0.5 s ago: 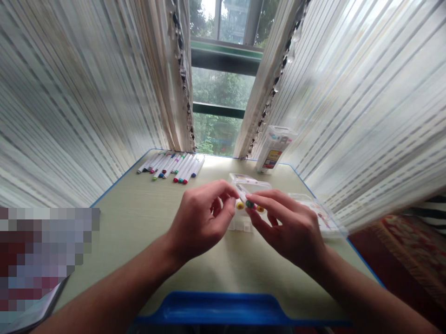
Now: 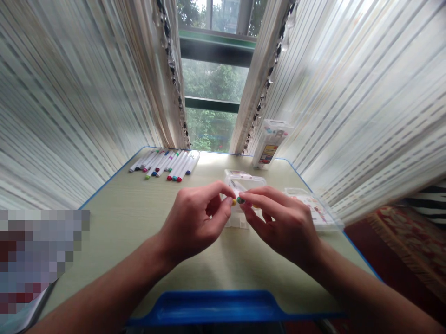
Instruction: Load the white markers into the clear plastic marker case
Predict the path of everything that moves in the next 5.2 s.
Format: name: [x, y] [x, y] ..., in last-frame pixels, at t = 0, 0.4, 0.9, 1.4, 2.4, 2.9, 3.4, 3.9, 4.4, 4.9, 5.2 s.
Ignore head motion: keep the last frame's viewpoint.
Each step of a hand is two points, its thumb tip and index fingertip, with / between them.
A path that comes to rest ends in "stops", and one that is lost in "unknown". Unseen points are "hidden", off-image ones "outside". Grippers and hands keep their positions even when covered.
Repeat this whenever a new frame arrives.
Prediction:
left hand: [229, 201]/[234, 206] [228, 197]/[232, 203] [224, 194]/[228, 201] [226, 198]/[233, 205] [225, 197]/[231, 202] [226, 198]/[230, 203] [226, 197]/[231, 201] [229, 199]/[233, 207] [216, 188]/[221, 186] [225, 188]/[226, 179] [225, 188]/[226, 181]
right hand: [246, 205]/[239, 200] [244, 208]/[238, 200] [244, 206]/[237, 200] [257, 201]/[250, 199] [239, 209]/[233, 199] [240, 209]/[232, 199] [244, 208]/[236, 197] [264, 202]/[252, 202] [276, 183]/[274, 176] [265, 182]/[258, 178] [263, 182]/[255, 180]

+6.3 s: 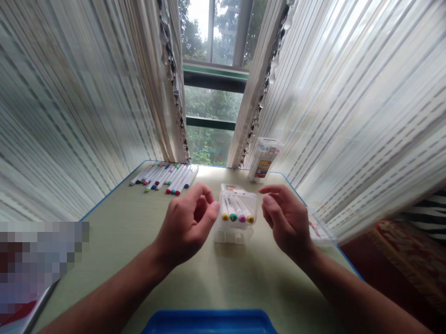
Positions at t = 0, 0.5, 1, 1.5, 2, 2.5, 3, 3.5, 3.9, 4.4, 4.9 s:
white marker with blue end and gray tip: [191, 176] [191, 176] [191, 176] [194, 176] [192, 185] [195, 187] [217, 161] [257, 198] [258, 199] [265, 202] [259, 209]
left hand: [217, 204]/[212, 211] [192, 183]/[188, 203] [193, 183]/[188, 177] [196, 192]/[192, 182] [191, 191]/[186, 183] [191, 191]/[187, 185] [200, 178]/[192, 179] [230, 212]/[223, 208] [237, 219]/[228, 213] [227, 210]/[232, 211] [250, 241]/[255, 232]
right hand: [264, 197]/[258, 196] [266, 203]/[258, 212] [267, 207]/[259, 216] [267, 208]/[259, 218] [267, 209]/[259, 218] [267, 209]/[259, 218] [269, 206]/[262, 214] [261, 203]/[257, 203] [278, 192]/[264, 200] [282, 185]/[266, 196] [272, 199]/[254, 201]

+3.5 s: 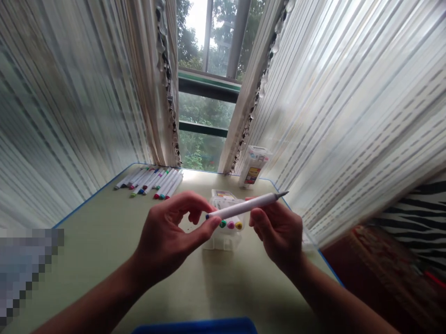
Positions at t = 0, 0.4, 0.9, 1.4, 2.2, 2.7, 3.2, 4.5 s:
white marker with blue end and gray tip: [245, 206] [245, 207] [253, 210] [247, 217] [209, 216] [218, 208] [215, 210] [230, 197]
left hand: [220, 219]/[213, 215] [226, 226]/[218, 220] [216, 217]/[222, 218] [238, 249]/[243, 239] [231, 232]/[226, 227] [220, 211]/[226, 204] [221, 213]/[224, 206] [195, 186]/[206, 187]
right hand: [250, 210]/[246, 210] [266, 200]/[252, 207] [269, 194]/[255, 204] [260, 207]/[243, 208] [232, 249]/[229, 230] [244, 220]/[237, 225] [244, 222]/[235, 216] [247, 216]/[239, 213]

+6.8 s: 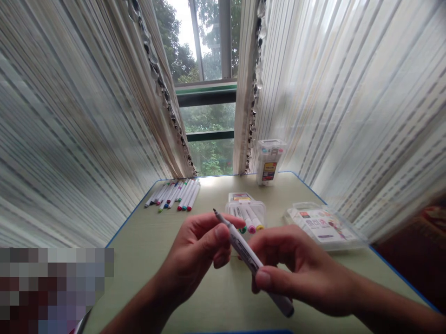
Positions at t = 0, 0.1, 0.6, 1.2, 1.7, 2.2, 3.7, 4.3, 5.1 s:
white marker with blue end and gray tip: [251, 260] [253, 266] [259, 247] [277, 214] [274, 218] [272, 217] [261, 219] stops
left hand: [230, 225]/[244, 226] [234, 228]/[248, 229] [229, 225]/[249, 223] [254, 259]/[244, 250] [255, 254]/[248, 243] [251, 240]/[250, 237] [249, 241]/[242, 231] [249, 244]/[243, 230] [250, 245]/[243, 231]
right hand: [251, 286]/[245, 275] [251, 294]/[249, 286] [256, 263]/[254, 267] [273, 225]/[265, 223] [275, 223]/[264, 218] [277, 222]/[263, 216] [282, 211]/[269, 204] [288, 212]/[275, 204] [288, 211]/[273, 202]

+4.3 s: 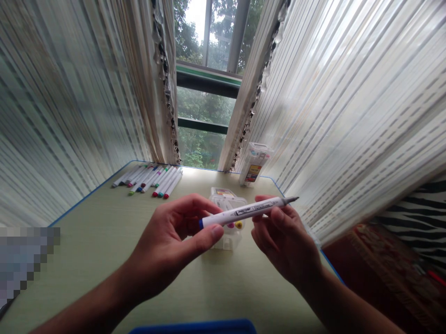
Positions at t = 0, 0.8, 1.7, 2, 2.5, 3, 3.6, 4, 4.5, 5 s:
white marker with blue end and gray tip: [247, 212] [246, 212] [246, 212] [246, 212] [245, 212] [245, 213] [244, 214] [245, 216] [245, 219] [246, 247]
left hand: [228, 237]/[225, 222] [229, 237]/[225, 223] [228, 235]/[224, 223] [227, 234]/[224, 221] [226, 229]/[223, 222] [224, 219]/[221, 223] [224, 223]/[222, 222] [223, 219]/[222, 222] [224, 223]/[222, 226] [228, 230]/[228, 237]
right hand: [272, 209]/[260, 201] [272, 209]/[258, 200] [268, 211]/[257, 202] [267, 212]/[257, 201] [265, 215]/[258, 203] [267, 215]/[258, 205] [266, 214]/[256, 205] [267, 216]/[258, 209] [267, 217]/[256, 213] [261, 217]/[251, 222]

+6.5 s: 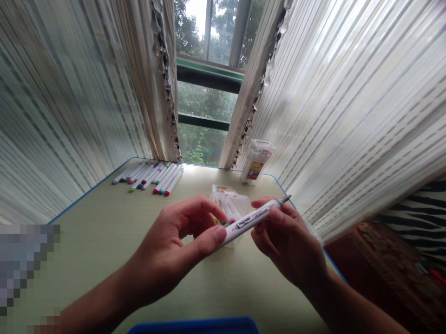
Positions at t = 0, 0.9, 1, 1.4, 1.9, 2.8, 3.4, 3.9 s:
white marker with blue end and gray tip: [249, 222] [246, 227] [247, 228] [249, 232] [248, 235] [244, 246] [241, 253] [239, 258]
left hand: [231, 228]/[227, 229] [232, 231]/[229, 247] [232, 233]/[229, 249] [235, 239]/[231, 253] [242, 246]/[233, 255] [237, 241]/[235, 257] [237, 244]/[236, 260] [237, 243]/[240, 260]
right hand: [269, 206]/[256, 204] [270, 208]/[256, 205] [271, 207]/[257, 206] [270, 210]/[257, 209] [267, 210]/[256, 212] [262, 219]/[250, 222] [257, 227]/[245, 228] [257, 231]/[244, 232]

